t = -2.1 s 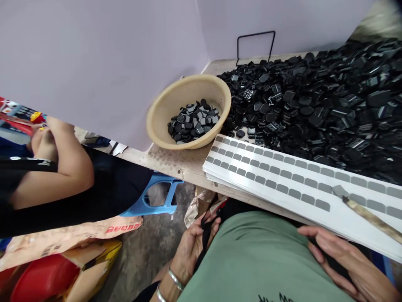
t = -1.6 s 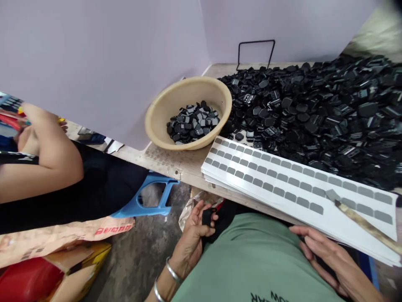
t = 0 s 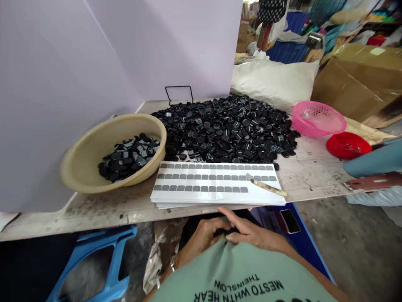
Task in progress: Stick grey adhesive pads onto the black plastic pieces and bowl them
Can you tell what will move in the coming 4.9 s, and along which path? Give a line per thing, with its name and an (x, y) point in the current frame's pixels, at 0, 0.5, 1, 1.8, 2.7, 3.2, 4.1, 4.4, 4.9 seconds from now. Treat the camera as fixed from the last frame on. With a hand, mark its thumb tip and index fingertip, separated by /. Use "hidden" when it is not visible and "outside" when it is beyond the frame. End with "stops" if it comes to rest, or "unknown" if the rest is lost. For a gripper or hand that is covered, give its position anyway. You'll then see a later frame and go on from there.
left hand: (229, 235)/(236, 232) (230, 236)/(237, 238) (214, 228)/(221, 232) (218, 238)/(219, 223) (209, 236)/(207, 227) unknown
right hand: (229, 239)/(218, 208) (239, 233)/(234, 240) (239, 232)/(237, 227) (232, 233)/(225, 229) (230, 221)/(225, 220) (230, 221)/(224, 213) (228, 231)/(216, 214) (230, 234)/(216, 218) (232, 239)/(215, 226)

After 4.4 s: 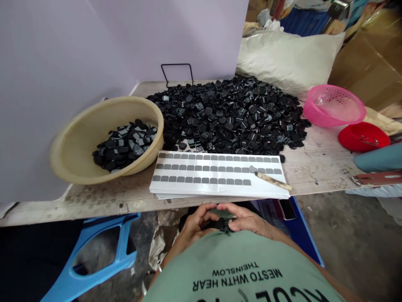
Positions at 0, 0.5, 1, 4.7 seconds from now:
right hand: (232, 227)/(216, 210) (233, 232)/(215, 218) (233, 232)/(213, 217) (232, 218)/(241, 227)

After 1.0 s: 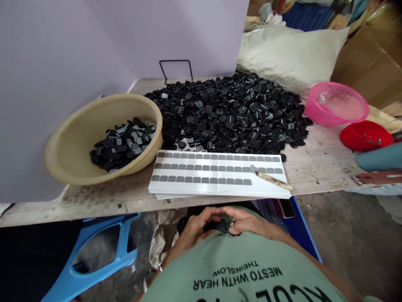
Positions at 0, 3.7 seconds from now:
right hand: (233, 232)/(213, 217) (232, 219)/(242, 227)

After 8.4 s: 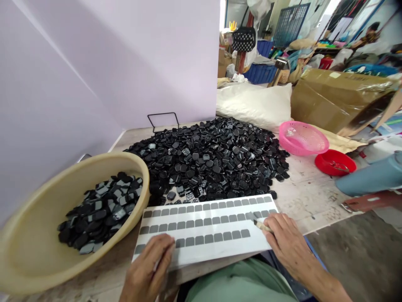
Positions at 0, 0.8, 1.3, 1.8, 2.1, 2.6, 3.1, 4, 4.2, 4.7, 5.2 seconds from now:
stack of white sheets with grey pads: (207, 232) (209, 233) (214, 233) (223, 230) (225, 240) stops
small knife with taped handle: (268, 229) (291, 206) (283, 193) (262, 202) (246, 210) (249, 213) (243, 218) (238, 226) stops
black plastic piece: hidden hidden hidden hidden hidden (219, 218) (221, 224) (229, 228) (229, 227) (229, 230) (230, 233)
grey adhesive pad: (251, 216) (289, 191) (274, 181) (263, 190) (256, 196) (240, 208) (235, 216) (227, 222) (227, 221) (227, 224) (228, 227)
grey adhesive pad: (246, 233) (248, 230) (251, 230) (257, 228) hidden hidden hidden hidden hidden hidden hidden
grey adhesive pad: (237, 235) (240, 233) (243, 232) (248, 231) stops
right hand: (267, 231)/(263, 230) (290, 207)/(289, 200) (277, 193)/(280, 196) unknown

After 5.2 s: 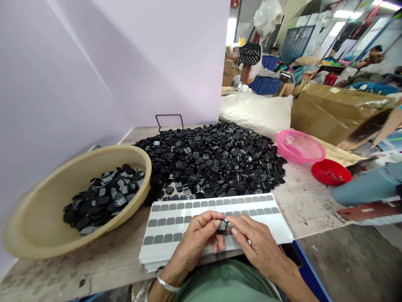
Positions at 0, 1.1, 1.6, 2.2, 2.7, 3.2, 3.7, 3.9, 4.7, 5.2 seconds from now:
small knife with taped handle: (231, 226) (256, 227) (262, 225) (243, 220) (240, 235) (241, 228) (242, 227) (241, 227) (262, 227) (246, 227)
black plastic piece: hidden hidden hidden (212, 192) (228, 220) (230, 225) (233, 224) (233, 224) (216, 209) (231, 213)
grey adhesive pad: hidden (249, 227) (254, 223) (237, 219) (233, 239) (232, 223) (233, 223) (233, 223) hidden hidden
left hand: (222, 220)/(226, 219) (241, 223)/(248, 227) (218, 193)/(220, 188) (225, 194)/(220, 198) (236, 229)/(234, 211) (239, 237)/(234, 218) (242, 235)/(237, 217) (242, 235)/(237, 217) (225, 209)/(228, 210) (237, 216)/(242, 217)
right hand: (237, 230)/(225, 220) (260, 227)/(258, 231) (262, 224)/(261, 230) (243, 219)/(236, 202) (241, 240)/(228, 218) (246, 231)/(238, 222) (246, 230)/(237, 223) (245, 230)/(236, 223) (264, 227)/(258, 224) (251, 229)/(249, 233)

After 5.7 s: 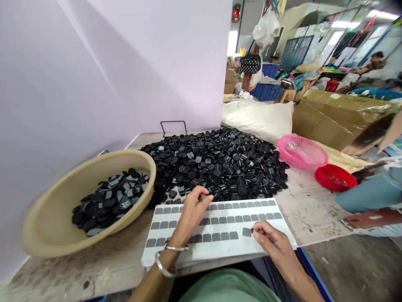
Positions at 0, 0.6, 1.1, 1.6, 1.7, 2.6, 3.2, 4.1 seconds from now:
small knife with taped handle: (254, 232) (249, 224) (230, 238) (249, 227) (247, 227) (243, 232) (239, 234) (274, 222)
black plastic piece: hidden (188, 185) (224, 218) (230, 225) (231, 227) (234, 230) (231, 234) hidden
grey adhesive pad: (247, 232) (242, 224) (222, 241) (240, 226) (237, 226) (234, 229) (231, 234) hidden
left hand: (213, 197)/(211, 198) (194, 185)/(192, 182) (226, 221)/(223, 221) (237, 235)/(234, 220) (238, 237)/(235, 221) (241, 236)/(238, 225) (234, 225)/(235, 230) (144, 180)/(138, 170)
right hand: (255, 230)/(253, 234) (251, 224)/(247, 224) (235, 241)/(225, 217) (252, 231)/(245, 217) (252, 232)/(243, 220) (248, 235)/(236, 225) (246, 239)/(232, 227) (283, 233)/(272, 226)

